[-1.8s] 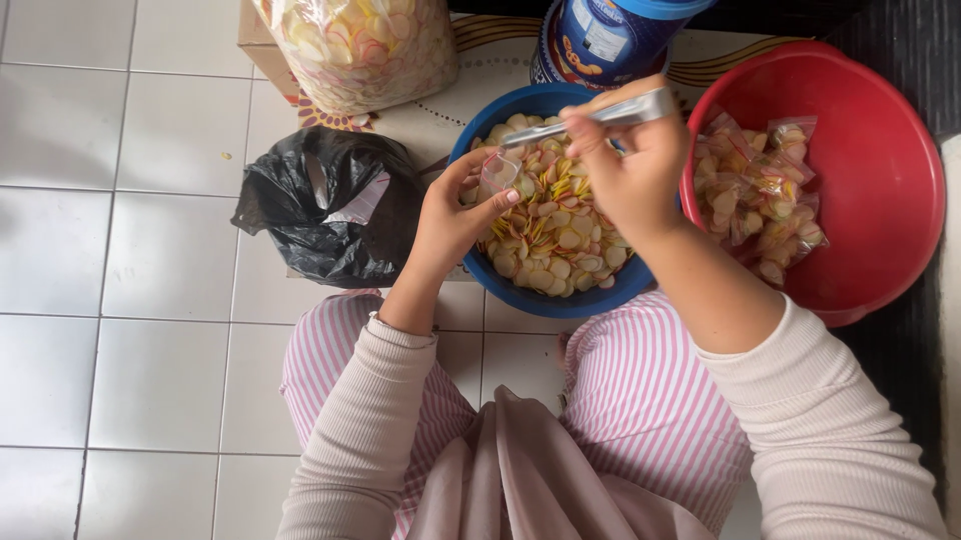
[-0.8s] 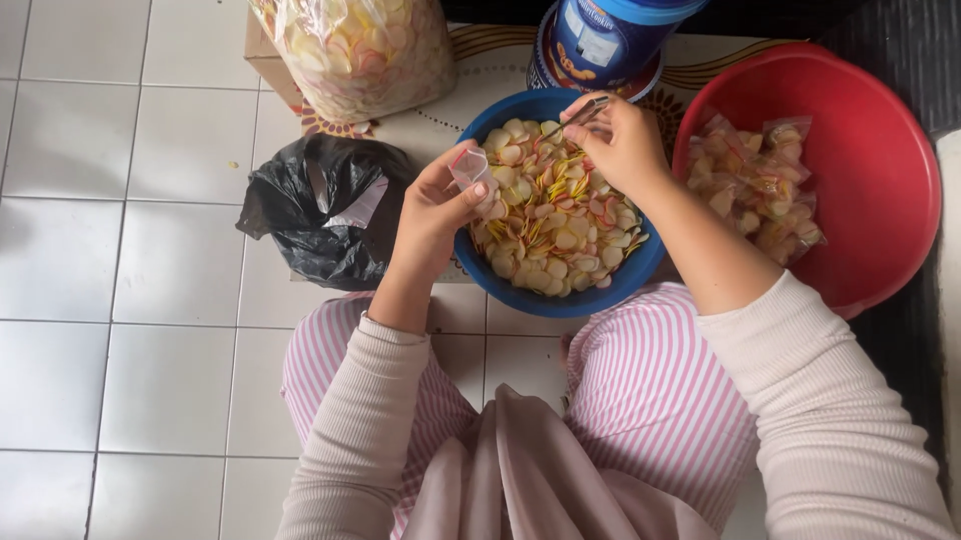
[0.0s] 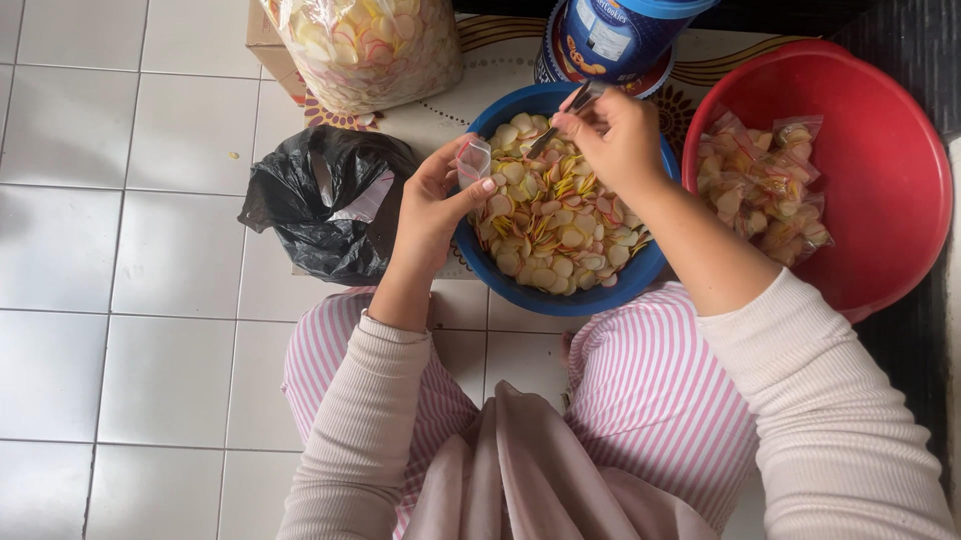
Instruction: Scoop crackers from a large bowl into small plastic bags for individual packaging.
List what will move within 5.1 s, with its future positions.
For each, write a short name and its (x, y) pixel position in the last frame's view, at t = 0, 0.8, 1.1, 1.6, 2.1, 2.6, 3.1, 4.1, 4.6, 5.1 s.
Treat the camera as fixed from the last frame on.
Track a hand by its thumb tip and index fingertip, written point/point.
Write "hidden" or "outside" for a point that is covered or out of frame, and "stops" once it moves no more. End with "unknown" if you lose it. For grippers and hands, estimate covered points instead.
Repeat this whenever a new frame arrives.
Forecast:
metal tongs: (559, 120) (546, 141) (537, 145) (549, 129) (562, 121) (560, 118) (615, 113) (558, 124) (529, 134) (535, 142)
small clear zip bag: (473, 166) (489, 180) (497, 178) (480, 171) (474, 182) (482, 182) (481, 178) (471, 177) stops
left hand: (493, 184)/(475, 138) (520, 192)/(500, 146) (523, 191)/(503, 141) (513, 187)/(478, 130) (483, 189)/(476, 146) (493, 202)/(487, 153) (504, 201)/(483, 147) (494, 198)/(474, 147) stops
right hand: (554, 118)/(562, 112) (532, 136)/(541, 142) (513, 141)/(526, 142) (533, 129)/(540, 123) (553, 129)/(555, 111) (537, 122)/(546, 119) (572, 113)/(579, 112) (540, 128)/(546, 113) (519, 138)/(521, 128) (522, 148)/(522, 130)

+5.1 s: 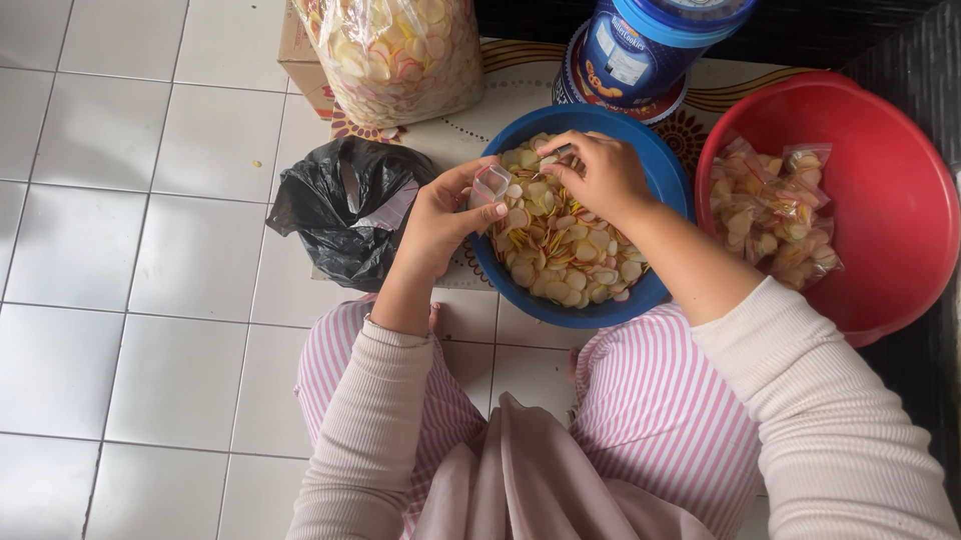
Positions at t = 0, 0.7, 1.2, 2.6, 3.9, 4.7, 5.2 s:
metal tongs: (554, 158) (551, 156) (553, 157) (560, 153) (593, 132) (591, 181) (618, 149)
right hand: (541, 164)/(543, 147) (549, 157)/(546, 149) (533, 167)/(540, 151) (564, 163)/(552, 154) (596, 133)/(597, 128) (600, 187)/(588, 183) (613, 141)/(613, 139)

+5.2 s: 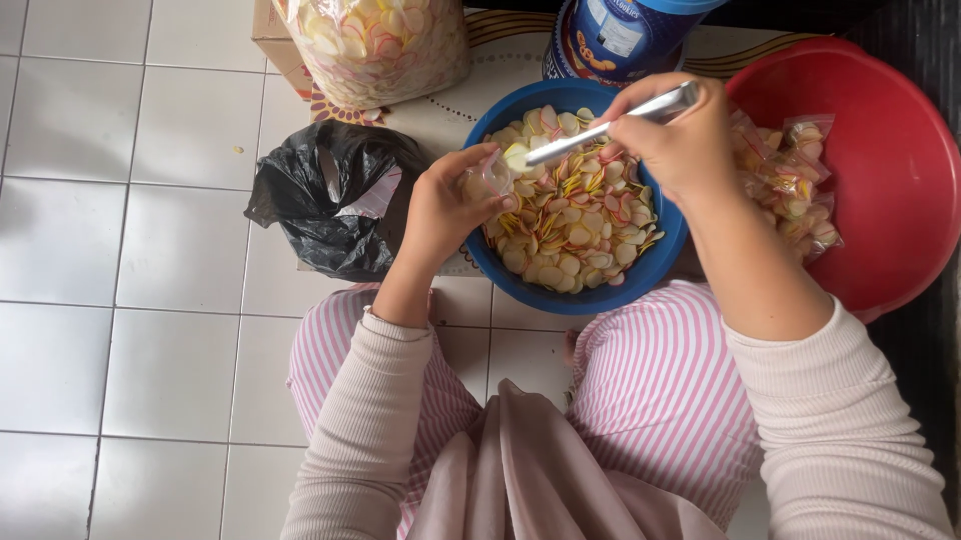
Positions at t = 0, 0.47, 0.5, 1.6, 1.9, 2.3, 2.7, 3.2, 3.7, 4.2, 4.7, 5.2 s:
metal tongs: (608, 129) (547, 173) (547, 173) (557, 168) (564, 161) (597, 122) (579, 128) (567, 143) (587, 133) (570, 153) (564, 157) (591, 114)
small clear zip bag: (485, 179) (502, 176) (501, 176) (465, 160) (466, 161) (473, 169) (487, 164) (489, 161) (476, 159) stops
left hand: (513, 203)/(497, 151) (523, 197)/(510, 145) (524, 198)/(510, 146) (497, 182)/(467, 130) (495, 184)/(465, 132) (499, 191)/(479, 141) (514, 179)/(491, 134) (521, 173)/(487, 131) (501, 174)/(484, 134) (495, 182)/(474, 137) stops
right hand: (603, 120)/(603, 118) (546, 176)/(531, 176) (543, 178)/(528, 178) (556, 175)/(536, 176) (557, 167)/(537, 168) (602, 119)/(596, 116) (581, 128)/(579, 128) (566, 151)/(558, 145) (587, 140)/(580, 127) (567, 163)/(555, 159) (563, 162)/(548, 154) (594, 110)/(591, 108)

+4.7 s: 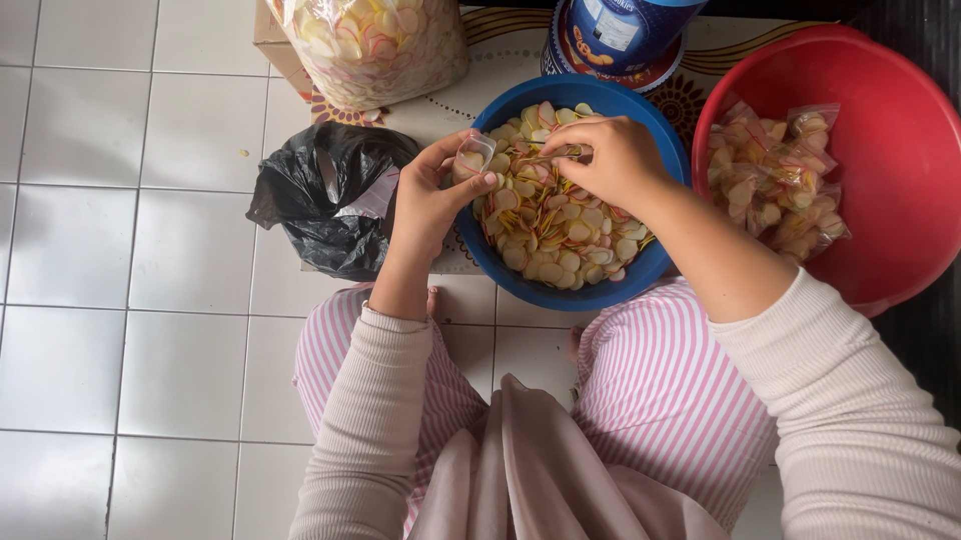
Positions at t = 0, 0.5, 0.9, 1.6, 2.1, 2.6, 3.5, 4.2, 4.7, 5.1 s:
metal tongs: (563, 153) (587, 109) (556, 144) (551, 135) (577, 133) (580, 113) (589, 117) (594, 103) (580, 122) (569, 136)
small clear zip bag: (471, 160) (470, 159) (480, 163) (466, 157) (480, 163) (475, 155) (480, 160) (494, 148) (509, 172) (496, 171)
left hand: (500, 177)/(477, 135) (496, 179)/(476, 135) (508, 181)/(483, 135) (487, 176)/(470, 134) (506, 184)/(485, 137) (498, 171)/(477, 132) (505, 175)/(484, 132) (513, 164)/(496, 123) (496, 159)/(515, 127) (483, 144)/(512, 139)
right hand: (562, 158)/(547, 150) (590, 105)/(588, 103) (556, 146)/(554, 139) (552, 134)/(549, 130) (568, 130)/(571, 122) (582, 115)/(586, 100) (589, 122)/(579, 110) (596, 113)/(603, 99) (583, 133)/(598, 79) (574, 139)/(583, 100)

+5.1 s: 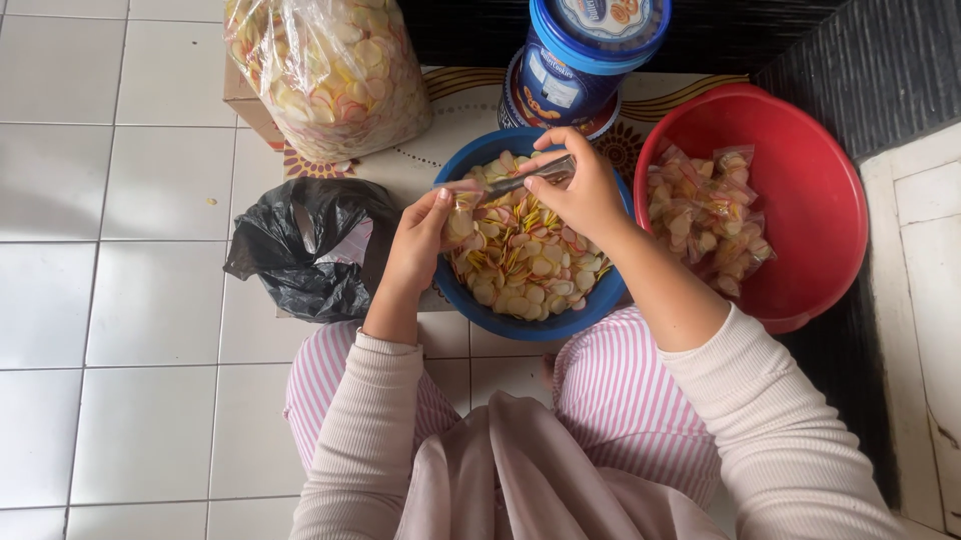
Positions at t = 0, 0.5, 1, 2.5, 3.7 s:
metal tongs: (526, 179) (515, 211) (519, 193) (422, 221) (459, 255)
left hand: (449, 188)/(475, 183) (472, 197)/(474, 187) (469, 196)/(466, 191) (285, 259)/(280, 260) (345, 196)/(368, 186)
right hand: (530, 181)/(536, 147) (502, 208)/(497, 197) (499, 200)/(497, 193) (420, 254)/(410, 236) (448, 249)/(438, 224)

